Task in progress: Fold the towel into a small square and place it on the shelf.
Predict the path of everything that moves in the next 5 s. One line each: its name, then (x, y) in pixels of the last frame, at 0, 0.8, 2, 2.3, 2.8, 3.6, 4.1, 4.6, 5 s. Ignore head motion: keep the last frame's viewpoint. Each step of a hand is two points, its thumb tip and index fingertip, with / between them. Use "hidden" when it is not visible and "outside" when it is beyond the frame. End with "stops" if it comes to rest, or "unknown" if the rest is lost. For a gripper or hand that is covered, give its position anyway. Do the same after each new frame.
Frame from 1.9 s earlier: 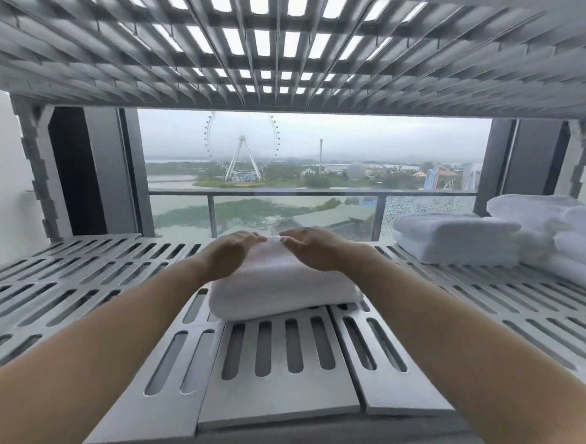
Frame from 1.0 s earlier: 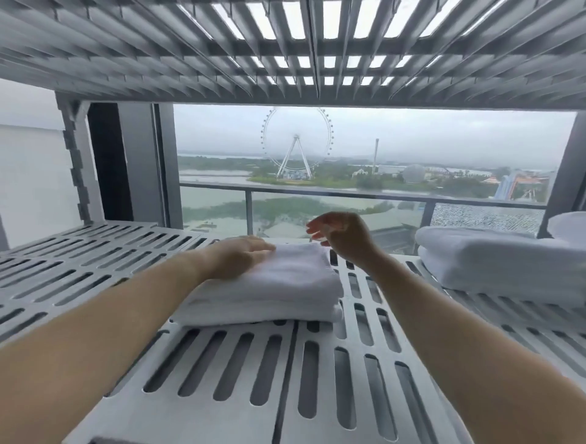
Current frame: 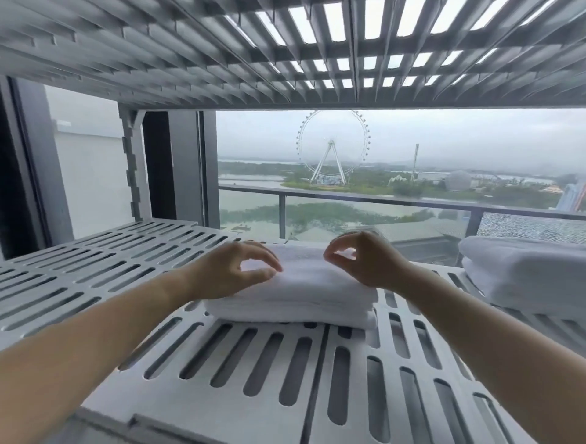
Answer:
folded white towel: (295, 287) (280, 283) (285, 282) (295, 281) (294, 280) (304, 288) (304, 291) (296, 286) (295, 284)
left hand: (275, 274)/(283, 273) (245, 293)/(259, 267) (236, 294)/(260, 270) (247, 294)/(279, 259) (246, 290)/(286, 261) (310, 263)/(316, 253) (310, 263)/(307, 250) (351, 281)/(349, 270) (349, 301)/(350, 277)
right hand: (326, 256)/(325, 257) (294, 298)/(292, 269) (331, 284)/(311, 277) (320, 293)/(307, 268) (337, 292)/(317, 265) (325, 258)/(319, 250) (325, 253)/(318, 251) (359, 297)/(339, 274) (369, 310)/(344, 280)

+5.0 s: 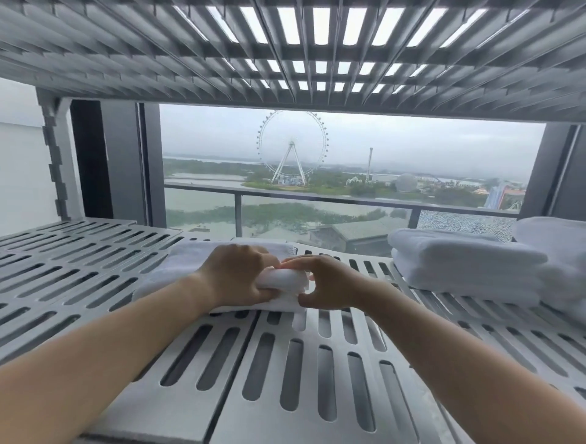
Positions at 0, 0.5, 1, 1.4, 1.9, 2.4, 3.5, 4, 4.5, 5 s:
folded white towel: (227, 276) (228, 277) (235, 274) (238, 268) (251, 278) (309, 278) (511, 188) (480, 227) stops
left hand: (279, 290)/(282, 267) (275, 268)/(275, 256) (252, 296)/(262, 259) (194, 291)/(234, 254) (209, 309)/(239, 261) (253, 291)/(272, 262) (468, 192)/(478, 175) (445, 247)/(461, 220) (441, 238)/(461, 219) (456, 266)/(465, 216)
right hand: (298, 297)/(277, 270) (295, 269)/(282, 262) (274, 299)/(275, 271) (276, 296)/(272, 267) (285, 302)/(279, 278) (349, 307)/(340, 267) (553, 190)/(530, 168) (506, 244)/(496, 221) (509, 244)/(499, 225) (496, 264)/(491, 216)

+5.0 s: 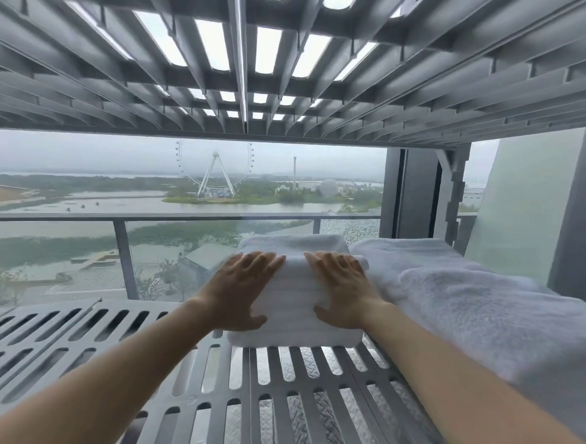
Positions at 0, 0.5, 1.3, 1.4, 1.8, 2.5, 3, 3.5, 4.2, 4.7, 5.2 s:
folded white towel: (295, 260) (296, 252) (294, 260) (294, 259) (296, 262) (301, 264) (300, 262) (302, 262) (304, 267) stops
left hand: (270, 317)/(279, 254) (259, 295)/(289, 242) (252, 329)/(275, 258) (257, 328)/(274, 258) (258, 326)/(272, 260) (272, 343)/(281, 269) (282, 277)/(279, 253) (300, 254)/(296, 236) (295, 280)/(278, 254) (288, 379)/(275, 320) unknown
right hand: (314, 305)/(307, 251) (325, 304)/(316, 242) (328, 306)/(313, 272) (330, 314)/(316, 275) (317, 294)/(300, 257) (330, 302)/(312, 260) (314, 268)/(306, 254) (298, 244)/(296, 257) (319, 262)/(320, 263) (306, 341)/(310, 326) unknown

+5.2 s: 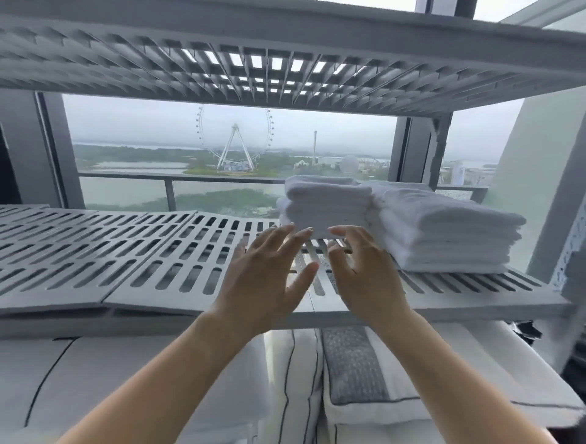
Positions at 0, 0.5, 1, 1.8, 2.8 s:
left hand: (318, 259)/(311, 225) (320, 304)/(315, 258) (326, 262)/(319, 227) (303, 213)/(284, 196) (301, 213)/(309, 181)
right hand: (332, 240)/(327, 226) (370, 249)/(353, 239) (365, 236)/(355, 230) (320, 202)/(318, 181) (322, 199)/(319, 182)

